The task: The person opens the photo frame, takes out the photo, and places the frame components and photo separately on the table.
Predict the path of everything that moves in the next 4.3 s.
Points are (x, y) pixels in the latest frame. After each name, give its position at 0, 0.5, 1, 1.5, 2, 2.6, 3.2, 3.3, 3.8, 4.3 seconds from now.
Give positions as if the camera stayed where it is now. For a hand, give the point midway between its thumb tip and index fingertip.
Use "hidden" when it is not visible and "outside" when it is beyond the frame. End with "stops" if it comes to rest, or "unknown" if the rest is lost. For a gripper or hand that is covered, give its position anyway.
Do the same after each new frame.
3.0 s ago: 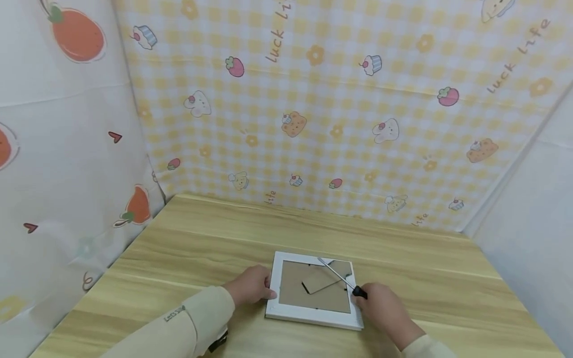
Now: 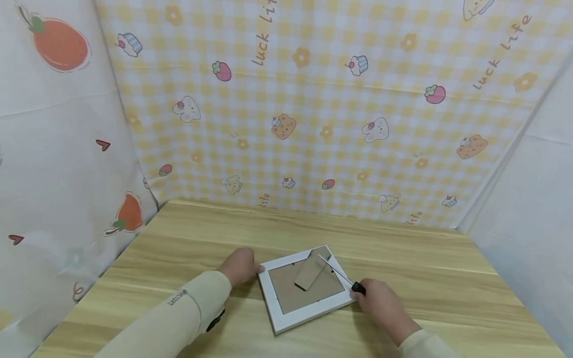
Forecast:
black-handled screwdriver: (345, 278) (344, 280) (342, 274) (342, 268) (338, 262) (336, 258) (342, 252) (343, 254) (333, 288) (329, 283)
left hand: (253, 273) (257, 273) (256, 280) (256, 287) (257, 294) (258, 304) (259, 302) (257, 289) (268, 285) (272, 285)
right hand: (354, 299) (352, 299) (352, 293) (351, 285) (348, 278) (344, 274) (349, 272) (350, 274) (341, 309) (338, 304)

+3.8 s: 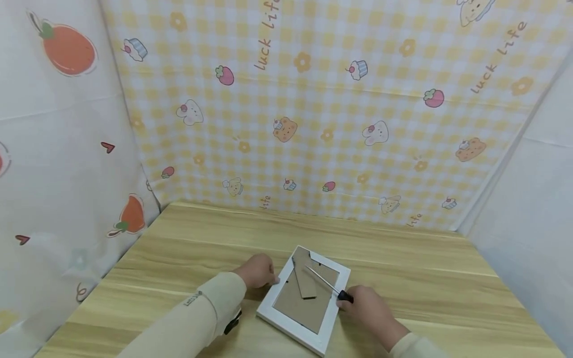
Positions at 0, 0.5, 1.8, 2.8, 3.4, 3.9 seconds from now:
black-handled screwdriver: (333, 288) (329, 284) (323, 272) (324, 287) (317, 287) (317, 284)
right hand: (341, 309) (339, 304) (333, 291) (336, 299) (332, 298) (333, 290)

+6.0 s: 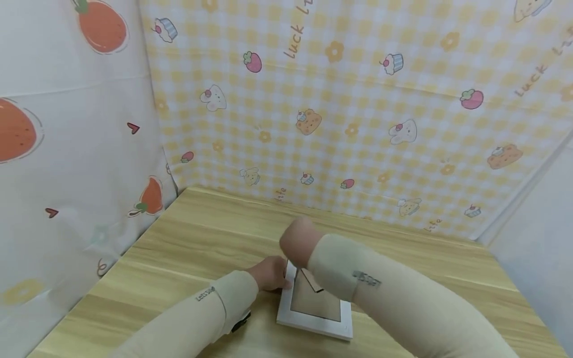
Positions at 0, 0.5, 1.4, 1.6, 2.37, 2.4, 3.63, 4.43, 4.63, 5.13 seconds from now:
black-handled screwdriver: hidden (325, 274) (336, 272) (343, 271) (341, 278) (341, 278) (334, 269) (333, 266) (333, 265) (344, 276)
left hand: (286, 285) (283, 287) (286, 290) (287, 289) (288, 291) (287, 291) (288, 296) (290, 298) (290, 297) (278, 273)
right hand: (300, 256) (340, 282) (352, 286) (357, 290) (351, 300) (351, 299) (346, 289) (344, 284) (345, 284) (355, 296)

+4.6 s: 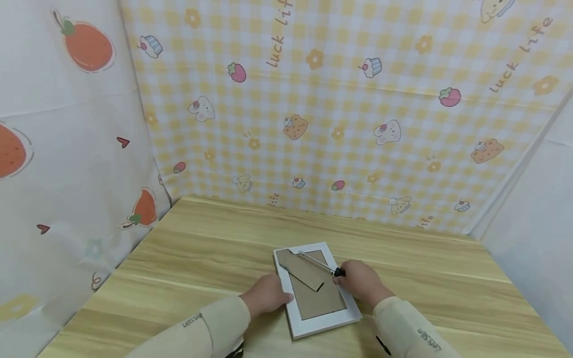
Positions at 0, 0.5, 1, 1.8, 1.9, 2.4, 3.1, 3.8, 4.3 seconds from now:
black-handled screwdriver: (325, 266) (337, 277) (341, 289) (344, 296) (345, 296) (345, 289) (343, 276) (343, 268) (347, 269)
left hand: (282, 300) (271, 276) (270, 261) (272, 259) (272, 258) (270, 258) (264, 265) (263, 274) (260, 276)
right hand: (338, 284) (348, 296) (353, 310) (355, 318) (355, 318) (354, 311) (353, 295) (353, 286) (356, 287)

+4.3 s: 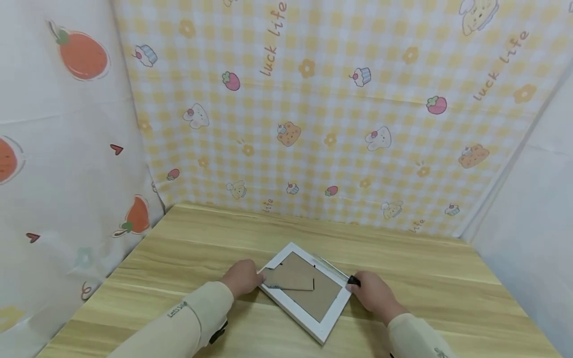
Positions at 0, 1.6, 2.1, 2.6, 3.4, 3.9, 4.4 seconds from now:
black-handled screwdriver: (341, 272) (333, 285) (333, 279) (333, 278) (332, 286) stops
right hand: (350, 291) (342, 307) (342, 301) (342, 300) (341, 308) stops

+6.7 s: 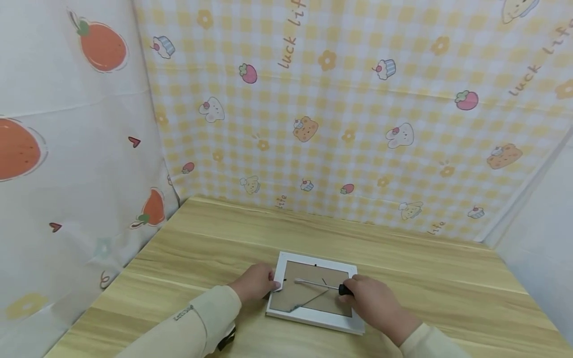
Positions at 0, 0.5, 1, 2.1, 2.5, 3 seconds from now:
black-handled screwdriver: (329, 286) (320, 284) (319, 283) (311, 266) (299, 264) hidden
right hand: (343, 302) (333, 299) (331, 295) (325, 270) (312, 259) (281, 252)

